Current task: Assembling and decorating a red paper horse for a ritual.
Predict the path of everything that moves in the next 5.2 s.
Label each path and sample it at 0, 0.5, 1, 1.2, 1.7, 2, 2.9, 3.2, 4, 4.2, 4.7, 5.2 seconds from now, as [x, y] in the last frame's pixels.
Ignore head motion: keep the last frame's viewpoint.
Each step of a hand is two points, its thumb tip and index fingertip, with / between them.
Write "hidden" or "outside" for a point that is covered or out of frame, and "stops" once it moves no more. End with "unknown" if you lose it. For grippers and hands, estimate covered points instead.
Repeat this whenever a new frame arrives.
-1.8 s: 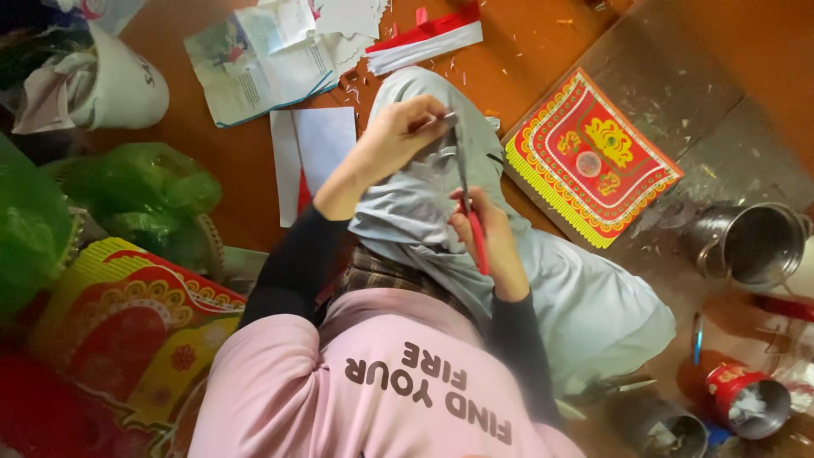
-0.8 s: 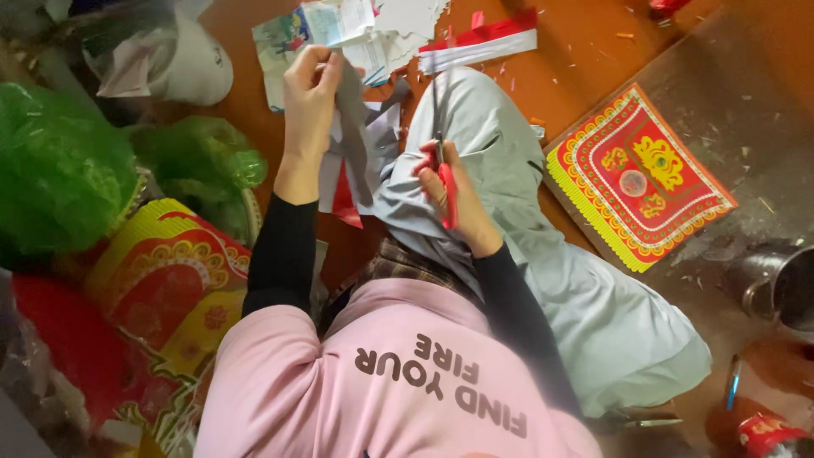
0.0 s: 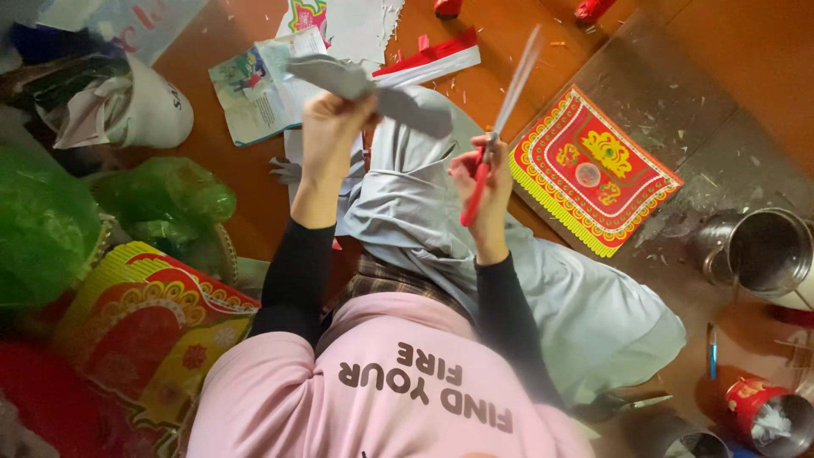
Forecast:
red-handled scissors: [491, 142] [440, 167] [447, 165] [448, 166] [445, 168] [442, 170] [384, 184] [385, 169] [403, 169] [402, 173] [395, 181] [444, 247]
grey paper cutout: [375, 97] [424, 108] [430, 118] [427, 113] [422, 100] [426, 109] [351, 91] [391, 111] [399, 125] [389, 123] [380, 125] [338, 67]
left hand: [371, 98]/[372, 95] [424, 112]/[428, 116] [433, 123]/[435, 125] [436, 123]/[439, 123] [428, 120]/[432, 112] [421, 122]/[427, 116] [292, 73]/[292, 75] [350, 106]/[350, 103] [369, 122]/[375, 123] [367, 120]/[368, 126] [353, 118]/[347, 121] [309, 68]/[305, 73]
right hand: [457, 163]/[475, 143] [423, 180]/[428, 161] [434, 181]/[437, 173] [436, 183]/[438, 177] [431, 182]/[427, 174] [428, 189]/[429, 177] [381, 199]/[377, 185] [373, 174]/[376, 164] [390, 184]/[390, 177] [392, 187]/[394, 183] [384, 186]/[390, 179] [425, 250]/[422, 220]

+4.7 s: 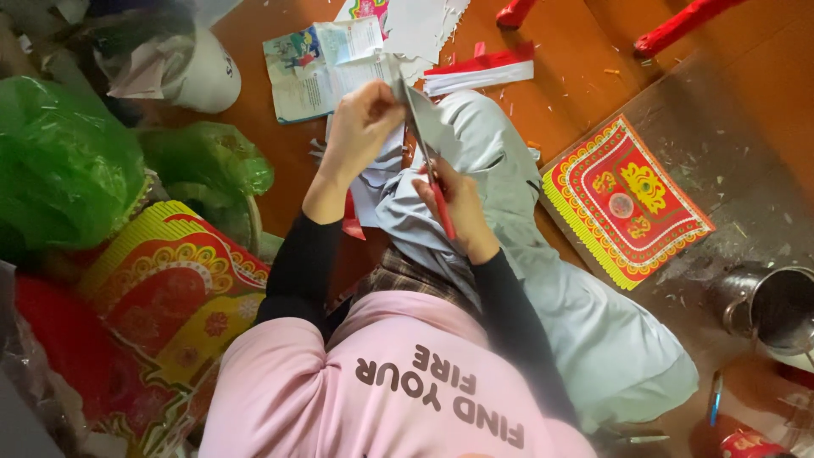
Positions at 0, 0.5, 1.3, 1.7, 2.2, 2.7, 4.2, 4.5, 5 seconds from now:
red-handled scissors: [432, 178] [467, 251] [693, 419] outside outside stops
grey paper cutout: [426, 121] [396, 56] [520, 163] [567, 255] [576, 256] [600, 266] [558, 207] [578, 205] [579, 206]
left hand: [401, 109]/[394, 111] [368, 53]/[362, 57] [508, 119]/[510, 120] [572, 213]/[574, 216] [573, 237]/[573, 232] [450, 140]/[458, 131] [560, 189]/[570, 192] [566, 203]/[572, 200] [567, 223]/[578, 197]
right hand: [419, 181]/[425, 175] [448, 251]/[449, 221] [660, 421]/[673, 415] outside [578, 256]/[583, 260] [616, 262]/[618, 265] outside/[581, 441] [554, 244]/[568, 245] [559, 247]/[570, 244]

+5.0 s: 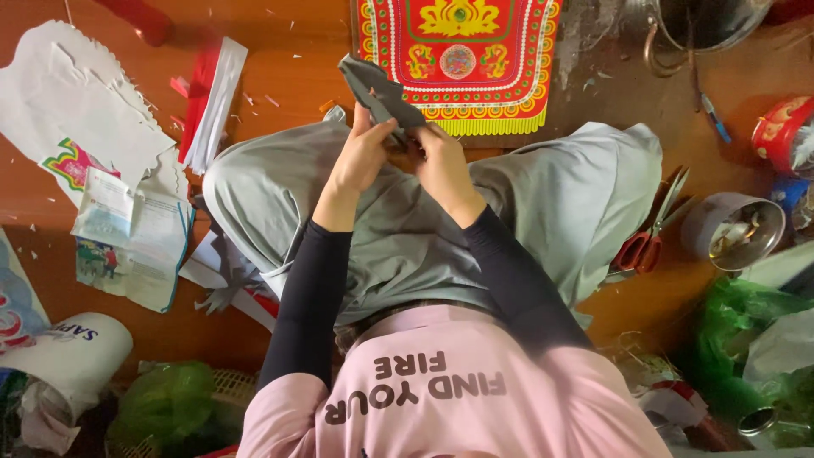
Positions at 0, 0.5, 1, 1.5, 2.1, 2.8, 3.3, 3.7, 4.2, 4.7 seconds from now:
grey paper cutout: [382, 97] [392, 102] [396, 94] [413, 96] [432, 99] [454, 64] [456, 64] [459, 75] [451, 58] [450, 72]
grey paper cutout: hidden hidden hidden [741, 135] [677, 167] stops
left hand: [391, 119]/[378, 82] [392, 118]/[389, 96] [385, 98]/[397, 76] [394, 93]/[403, 88] [416, 73]/[428, 63] [441, 37]/[444, 16] [458, 64]/[459, 14] [461, 63]/[465, 10] [362, 90]/[344, 88] [366, 89]/[348, 87]
right hand: [407, 148]/[410, 138] [410, 144]/[421, 144] [442, 128]/[450, 116] [742, 168]/[750, 177] [454, 119]/[448, 95] [449, 103]/[464, 81] [454, 105]/[470, 80] [432, 148]/[439, 110] [524, 78]/[540, 71] [510, 94]/[518, 87]

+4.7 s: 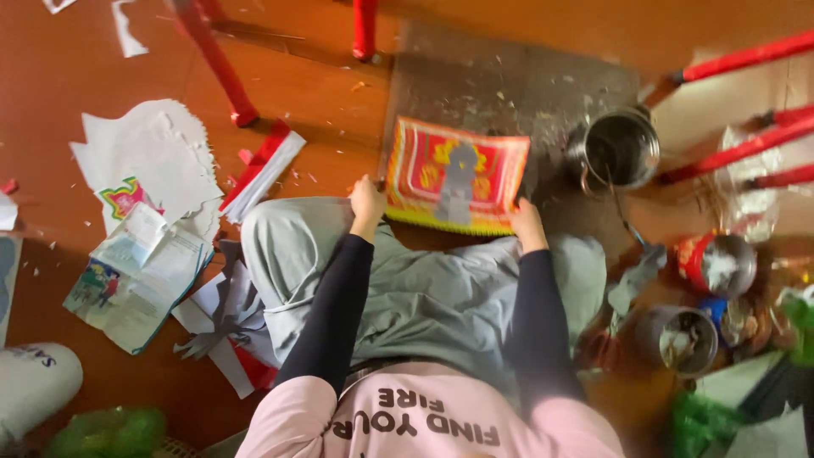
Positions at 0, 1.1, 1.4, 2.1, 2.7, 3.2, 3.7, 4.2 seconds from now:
grey paper cutout: [458, 182] [455, 201] [452, 188] [471, 200] stops
red and yellow decorated paper sheets: [457, 177] [451, 196] [448, 183] [466, 195] stops
red paper horse: [216, 57] outside outside [485, 25] [461, 20] [463, 23] [464, 3] [454, 30]
left hand: [387, 185]/[372, 181] outside outside [394, 98]/[373, 32] [377, 114]/[355, 97] [374, 124]/[359, 101] outside [322, 28]/outside
right hand: [505, 206]/[511, 202] [491, 204]/[499, 198] [501, 173]/[507, 164] [487, 133]/[508, 117] [501, 122]/[514, 105] [500, 121]/[516, 104] [495, 116]/[509, 106] [495, 115]/[507, 107]

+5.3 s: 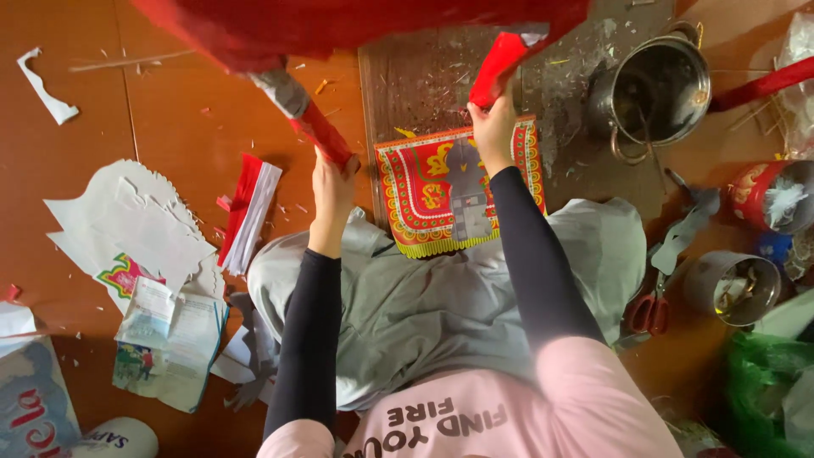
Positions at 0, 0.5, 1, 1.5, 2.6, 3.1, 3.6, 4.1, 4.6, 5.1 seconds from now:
red paper horse: [369, 20] [346, 19] [391, 27] outside outside outside outside outside outside outside
thin glue stick: [649, 137] [649, 137] [653, 157] [607, 134] [132, 92] [374, 65] [461, 82] [578, 52] [371, 113] [451, 89]
left hand: [356, 156]/[334, 137] [354, 155]/[332, 138] [362, 173]/[331, 145] [354, 167]/[328, 145] [358, 162]/[339, 148] [360, 160]/[340, 147] [359, 161]/[340, 148] [353, 164]/[335, 147] stops
right hand: [469, 101]/[493, 75] [499, 111]/[513, 82] [653, 182]/[656, 166] [591, 169]/[582, 154] [373, 40]/outside [455, 96]/[443, 49] [469, 137]/[470, 122] [556, 110]/[564, 98] [378, 150]/[390, 137] [462, 133]/[460, 121]

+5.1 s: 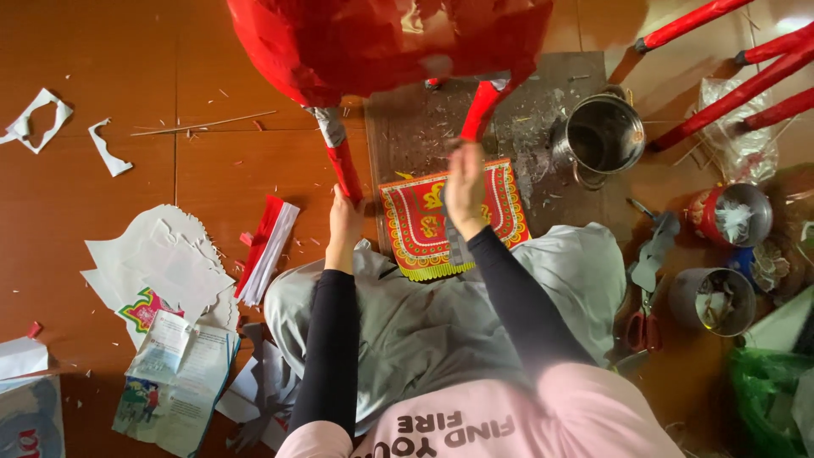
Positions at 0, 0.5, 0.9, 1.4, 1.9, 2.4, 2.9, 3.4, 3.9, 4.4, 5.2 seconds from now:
grey paper cutout: [457, 239] [457, 239] [457, 239] [457, 239] [457, 239] [457, 239] [457, 239] [457, 239] [441, 223] [435, 213] [388, 254]
red and yellow decorated paper sheets: [452, 219] [452, 219] [452, 219] [452, 219] [452, 219] [452, 219] [452, 219] [443, 217] [439, 217] [436, 219] [397, 249]
red paper horse: [388, 45] [384, 48] [384, 48] [383, 53] [327, 100] [353, 34] stops
thin glue stick: [448, 108] [511, 85] [549, 77] [545, 79] [609, 139] [597, 170] [597, 170] hidden hidden hidden hidden
left hand: [365, 198]/[349, 184] [366, 197]/[351, 183] [367, 197]/[350, 181] [368, 196]/[352, 182] [369, 203]/[345, 186] [383, 236]/[372, 239] [345, 242]/[340, 239] [379, 239]/[373, 238] [377, 239]/[369, 235] [385, 222]/[380, 228] [370, 233]/[376, 217]
right hand: [458, 149]/[456, 142] [490, 151]/[494, 124] [535, 131]/[533, 119] [531, 126]/[538, 119] [613, 173]/[616, 165] [534, 167]/[537, 165] [382, 272]/[396, 252] [389, 280]/[391, 264] [399, 268]/[405, 264] [411, 252]/[417, 249] [399, 232]/[389, 197]

